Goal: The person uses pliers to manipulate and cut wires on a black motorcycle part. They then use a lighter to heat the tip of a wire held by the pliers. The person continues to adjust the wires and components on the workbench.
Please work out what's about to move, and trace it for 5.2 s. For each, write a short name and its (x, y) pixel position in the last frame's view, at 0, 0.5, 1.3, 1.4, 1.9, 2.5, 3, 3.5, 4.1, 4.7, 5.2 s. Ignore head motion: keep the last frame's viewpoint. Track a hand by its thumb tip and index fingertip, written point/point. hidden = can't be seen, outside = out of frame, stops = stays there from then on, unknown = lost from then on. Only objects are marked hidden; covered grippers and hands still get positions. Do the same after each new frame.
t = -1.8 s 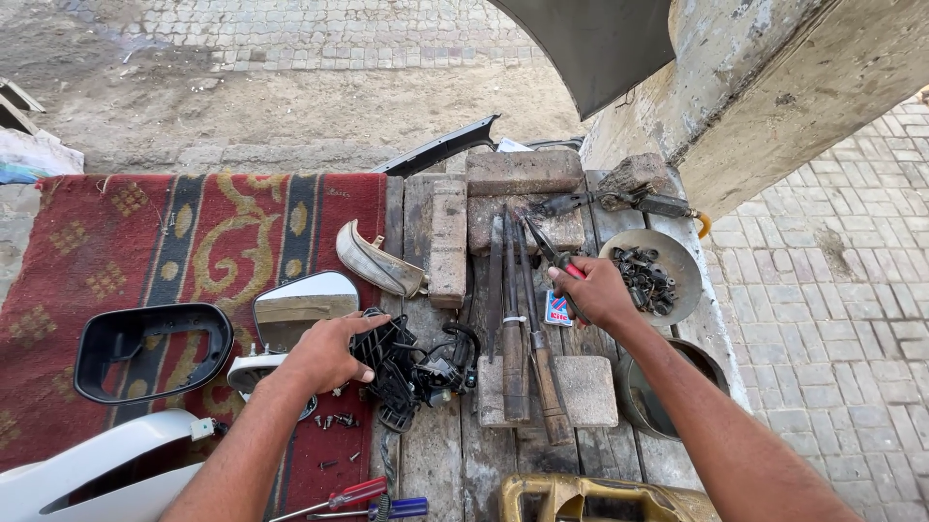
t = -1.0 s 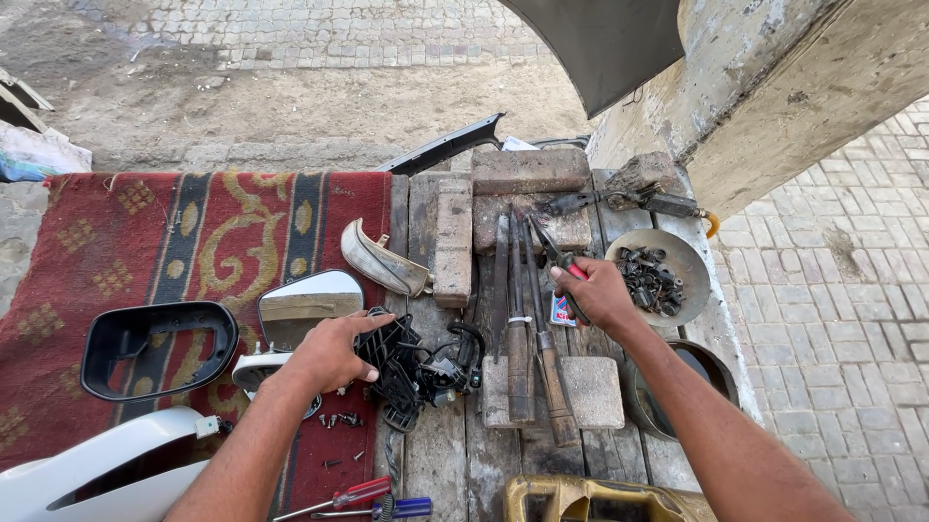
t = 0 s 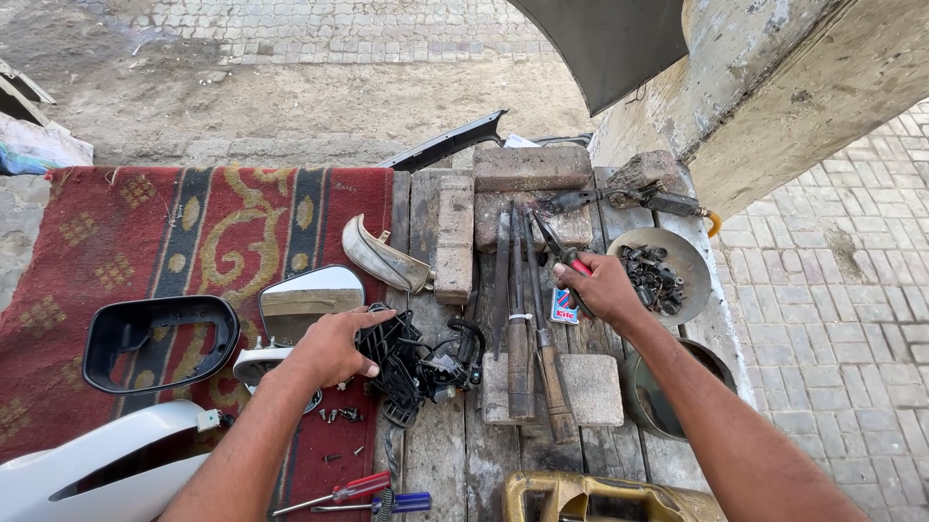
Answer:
red-handled long-nose pliers: (563, 255) (566, 257) (500, 305) (475, 354) (447, 444) (442, 433) (443, 433) (444, 434) (443, 434) (428, 417) (411, 399)
small metal piece: hidden (532, 209) (439, 253) (410, 303) (380, 401) (379, 391) (384, 393) (385, 392) (384, 392) hidden hidden
right hand: (557, 269)/(559, 280) (563, 271)/(565, 279) (497, 324)/(502, 306) (476, 376)/(472, 345) (451, 468)/(445, 434) (447, 458)/(443, 422) (455, 457)/(451, 422) (458, 457)/(452, 421) (458, 458)/(451, 421) (451, 434)/(439, 406) (449, 409)/(424, 392)

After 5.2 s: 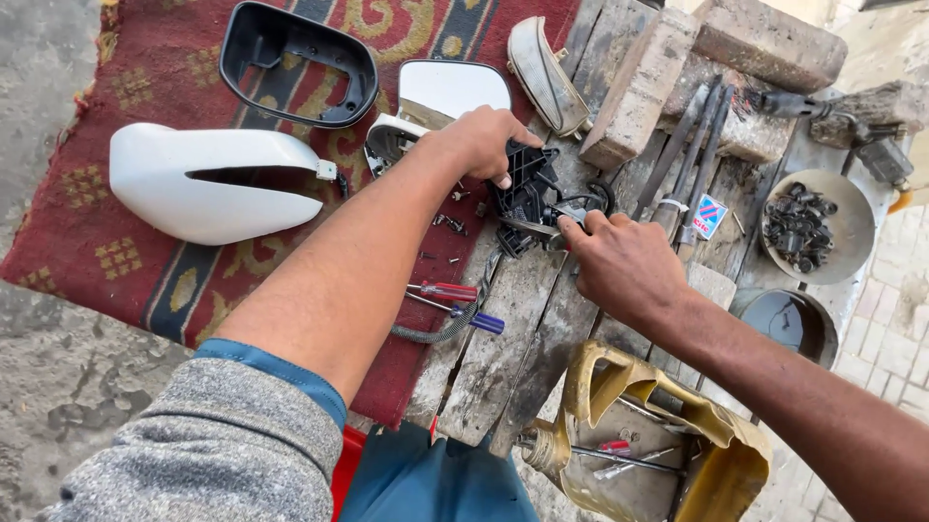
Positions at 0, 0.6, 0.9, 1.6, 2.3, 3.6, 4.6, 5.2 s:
red-handled long-nose pliers: (559, 233) (564, 224) (567, 217) (569, 215) stops
left hand: (513, 184)/(539, 141) (514, 186)/(540, 142) (515, 184)/(541, 144) (501, 198)/(516, 165) stops
right hand: (597, 257)/(575, 232) (599, 228)/(580, 226) (589, 223)/(578, 217) (588, 224)/(587, 218) (591, 222)/(579, 211) (595, 217)/(580, 210) stops

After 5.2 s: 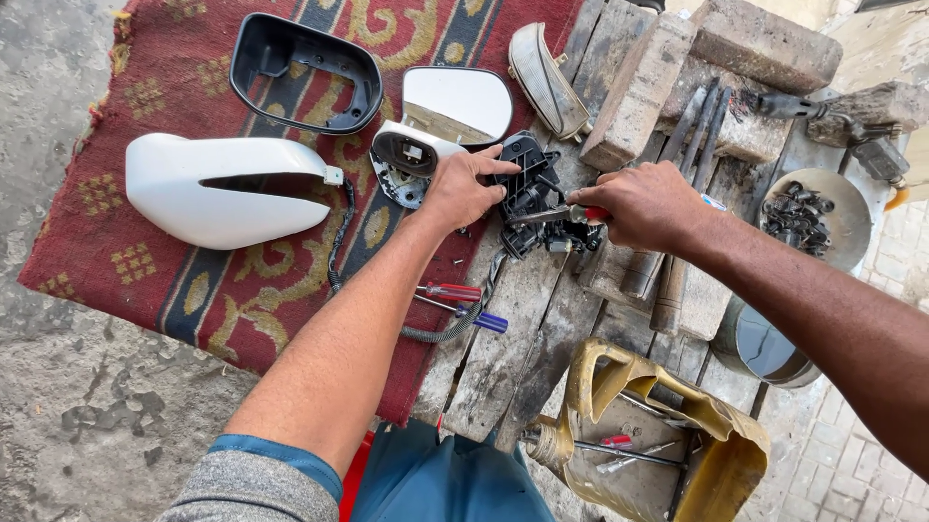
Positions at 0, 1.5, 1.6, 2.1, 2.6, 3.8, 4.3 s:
right hand: (598, 215)/(579, 207) (586, 228)/(586, 210) (590, 227)/(587, 211) (616, 214)/(586, 205) stops

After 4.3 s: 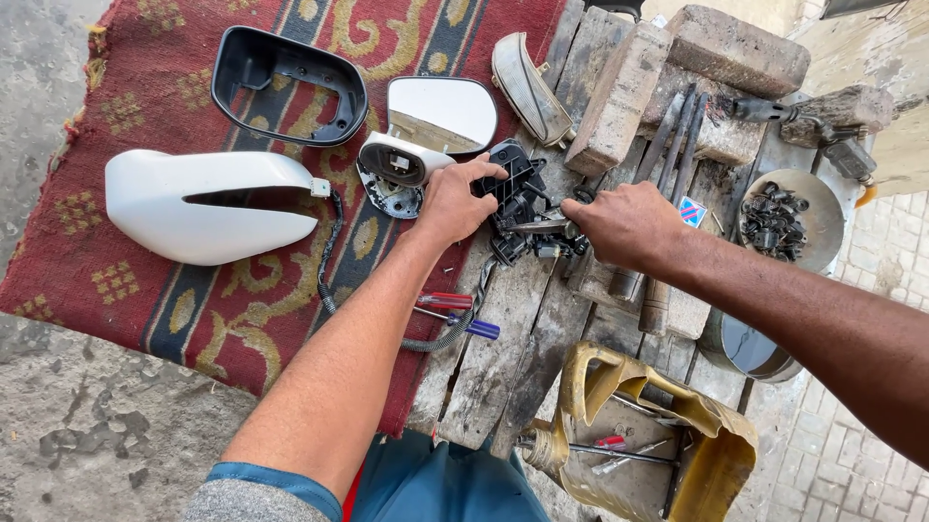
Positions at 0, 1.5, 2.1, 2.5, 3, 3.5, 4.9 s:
red-handled long-nose pliers: (569, 226) (570, 228) (541, 246) (539, 245) (544, 241) (543, 296) (530, 305)
left hand: (488, 198)/(504, 172) (489, 196)/(502, 170) (491, 198)/(504, 173) (492, 195)/(504, 171) (491, 197)/(504, 172) (492, 198)/(504, 169) (518, 182)/(509, 151)
right hand: (603, 224)/(570, 209) (591, 233)/(581, 213) (561, 254)/(575, 254) (548, 267)/(569, 276) (557, 257)/(576, 259) (564, 311)/(571, 311) (673, 225)/(668, 239)

